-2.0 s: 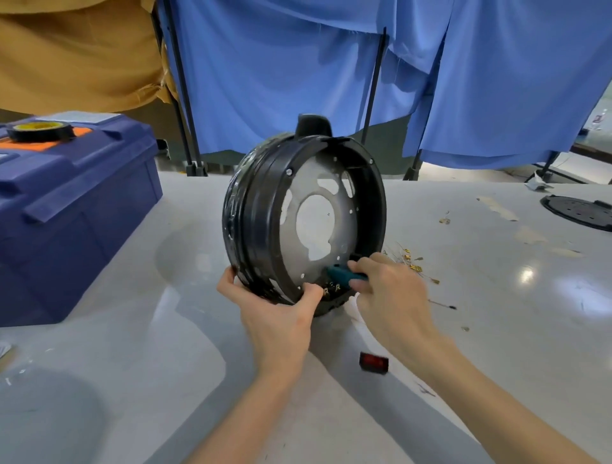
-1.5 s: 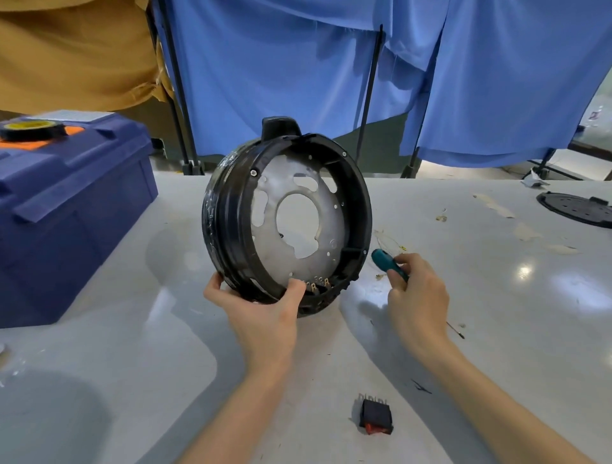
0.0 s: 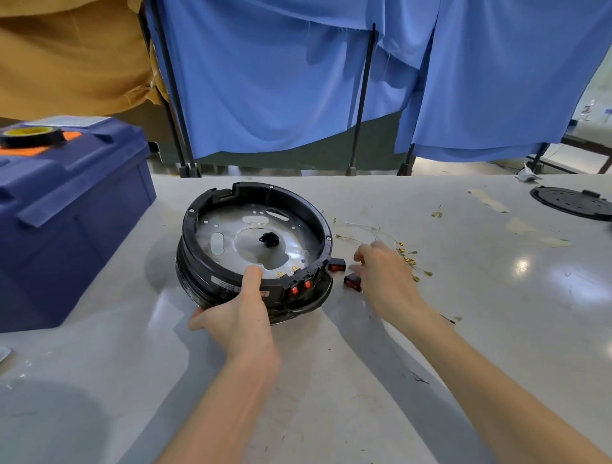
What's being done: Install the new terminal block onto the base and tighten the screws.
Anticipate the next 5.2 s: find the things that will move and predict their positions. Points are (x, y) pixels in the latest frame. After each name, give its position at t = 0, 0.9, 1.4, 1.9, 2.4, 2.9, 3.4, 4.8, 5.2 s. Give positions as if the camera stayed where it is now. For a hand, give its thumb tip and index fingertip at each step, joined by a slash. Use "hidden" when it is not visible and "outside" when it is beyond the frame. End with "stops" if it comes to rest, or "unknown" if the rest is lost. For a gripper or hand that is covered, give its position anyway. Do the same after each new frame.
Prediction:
round black base with metal plate: (255, 251) (277, 268) (278, 267) (281, 270) (279, 268) (278, 269) (266, 265) (253, 272) (253, 273)
black and red rocker switch: (308, 284) hidden hidden hidden hidden (324, 292) (347, 254) (333, 261) (333, 261)
black and red rocker switch: (295, 290) (305, 295) (318, 287) (325, 292) (317, 294) (309, 295) (305, 283) (302, 290) (302, 291)
left hand: (259, 269)/(220, 296) (267, 268)/(216, 301) (330, 300)/(314, 278) (320, 300)/(318, 286) (335, 310)/(317, 289) (312, 296)/(313, 289) (311, 286)/(302, 283) (313, 308)/(281, 298) (313, 311)/(272, 300)
right hand: (358, 265)/(358, 258) (307, 286)/(298, 277) (330, 282)/(317, 270) (336, 283)/(326, 271) (306, 295)/(330, 289) (315, 293)/(333, 304) (343, 247)/(356, 263) (294, 292)/(308, 293) (296, 292)/(309, 301)

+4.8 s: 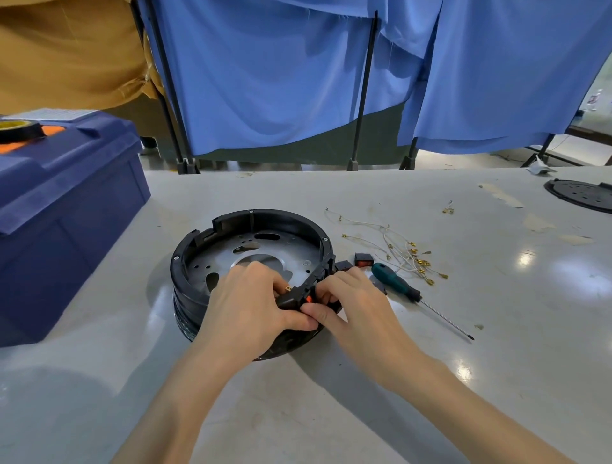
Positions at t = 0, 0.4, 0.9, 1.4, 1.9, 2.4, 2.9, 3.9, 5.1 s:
round black base with metal plate: (254, 280) (254, 282) (255, 281) (254, 280) (272, 283) (277, 282) (275, 283) (270, 287) (261, 347)
black and red rocker switch: (309, 299) (309, 300) (310, 300) (311, 299) (317, 301) (323, 302) (329, 304) (327, 307) hidden
left hand: (321, 321)/(285, 309) (322, 323)/(275, 311) (322, 319)/(272, 312) (328, 323)/(272, 309) (319, 310)/(297, 303) (343, 297)/(322, 291) (349, 313)/(316, 273) (341, 328)/(291, 313) (339, 321)/(326, 327)
right hand: (300, 302)/(315, 303) (303, 303)/(317, 312) (304, 300)/(321, 313) (307, 303)/(320, 307) (315, 267)/(306, 281) (342, 275)/(343, 273) (338, 298)/(347, 282) (324, 318)/(332, 309) (342, 267)/(345, 282)

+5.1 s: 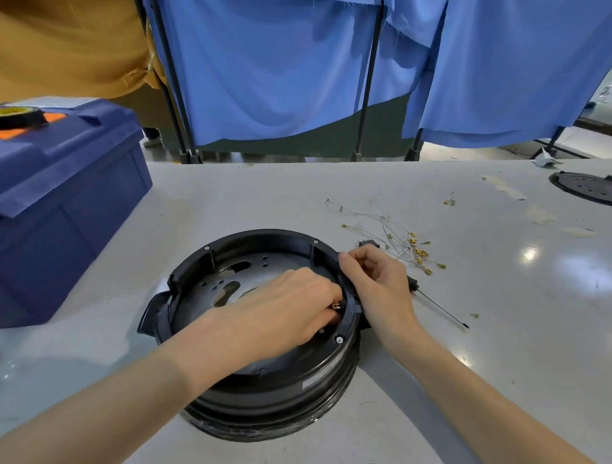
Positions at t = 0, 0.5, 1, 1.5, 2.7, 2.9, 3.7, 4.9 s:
black and red rocker switch: hidden hidden hidden (353, 279) hidden hidden (356, 277) (347, 247)
left hand: (335, 307)/(322, 312) (327, 298)/(323, 307) (325, 299)/(324, 307) (314, 300)/(317, 308) (332, 308)/(329, 309) (325, 302)/(327, 305) (317, 305)/(325, 310) (348, 317)/(340, 314)
right hand: (340, 254)/(342, 269) (345, 260)/(348, 277) (347, 263)/(354, 279) (352, 259)/(351, 280) (368, 262)/(343, 270) (367, 261)/(341, 270) (368, 255)/(336, 269) (341, 258)/(354, 249)

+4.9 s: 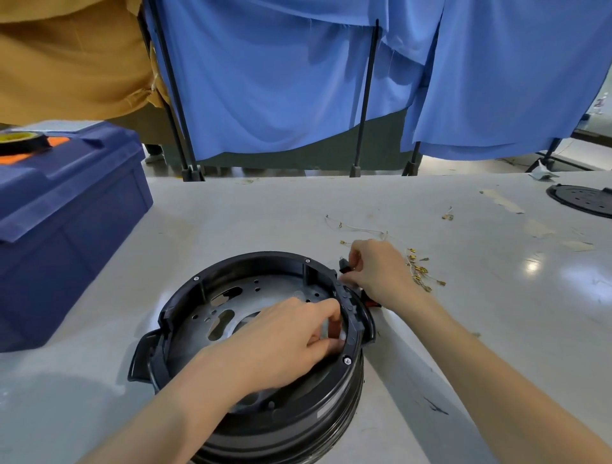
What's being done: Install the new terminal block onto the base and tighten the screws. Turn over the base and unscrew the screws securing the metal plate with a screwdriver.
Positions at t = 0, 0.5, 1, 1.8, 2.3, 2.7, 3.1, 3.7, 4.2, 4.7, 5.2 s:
round black base with metal plate: (258, 352) (256, 360) (257, 356) (305, 245) (318, 288) (300, 335) (250, 343) (268, 374) (318, 370) (323, 371) (304, 383)
teal-handled screwdriver: (417, 305) (417, 305) (417, 305) (417, 305) (417, 305) (417, 305) (417, 305) (410, 294) (404, 286) (416, 285) (413, 230)
black and red rocker switch: (345, 265) (361, 268) stops
left hand: (346, 339)/(338, 336) (347, 315)/(331, 347) (365, 333)/(338, 337) (223, 136)/(261, 171) (196, 161)/(219, 210) (206, 279)/(212, 263) (163, 309)/(171, 288) (182, 326)/(192, 305) (251, 332)/(242, 282) (309, 299)/(296, 246) (324, 309)/(321, 261)
right hand: (339, 276)/(352, 267) (348, 294)/(353, 309) (352, 269)/(359, 304) (358, 271)/(348, 265) (411, 271)/(382, 262) (399, 290)/(372, 287) (381, 264)/(372, 279) (361, 299)/(345, 309) (404, 285)/(409, 278) (402, 267)/(404, 281) (426, 196)/(419, 199)

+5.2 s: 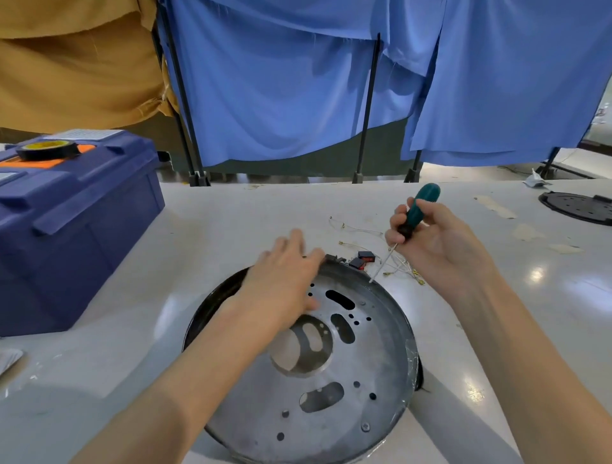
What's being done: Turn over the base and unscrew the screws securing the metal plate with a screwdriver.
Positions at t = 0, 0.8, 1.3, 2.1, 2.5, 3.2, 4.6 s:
teal-handled screwdriver: (404, 232) (392, 243) (393, 243) (354, 241) (360, 243) (360, 244) (357, 247)
left hand: (321, 301)/(319, 258) (366, 329)/(359, 290) (365, 330)/(359, 291) (354, 227)/(349, 193) (367, 202)/(386, 189) (362, 188)/(382, 179) (391, 203)/(381, 205)
right hand: (411, 200)/(406, 202) (395, 201)/(405, 234) (395, 200)/(407, 235) (331, 223)/(362, 235) (342, 233)/(373, 237) (359, 223)/(351, 237) (358, 239)/(348, 239)

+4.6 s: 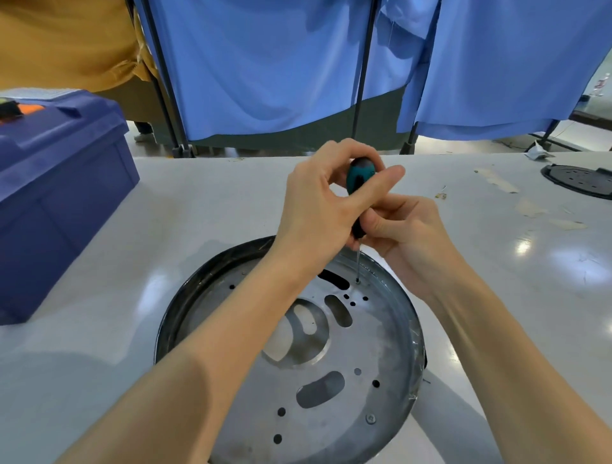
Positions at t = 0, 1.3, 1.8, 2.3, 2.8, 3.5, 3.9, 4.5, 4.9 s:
left hand: (398, 169)/(385, 172) (362, 172)/(376, 141) (376, 177)/(382, 137) (375, 172)/(377, 144) (381, 172)/(382, 151) (376, 170)/(374, 144) (377, 169)/(371, 151) (378, 161)/(367, 155) (378, 177)/(373, 149)
right hand: (356, 214)/(344, 213) (364, 211)/(345, 214) (356, 216)/(343, 213) (351, 220)/(350, 206) (350, 219)/(346, 212) (356, 214)/(345, 210) (357, 211)/(344, 209) (352, 209)/(348, 207) (340, 218)/(342, 208)

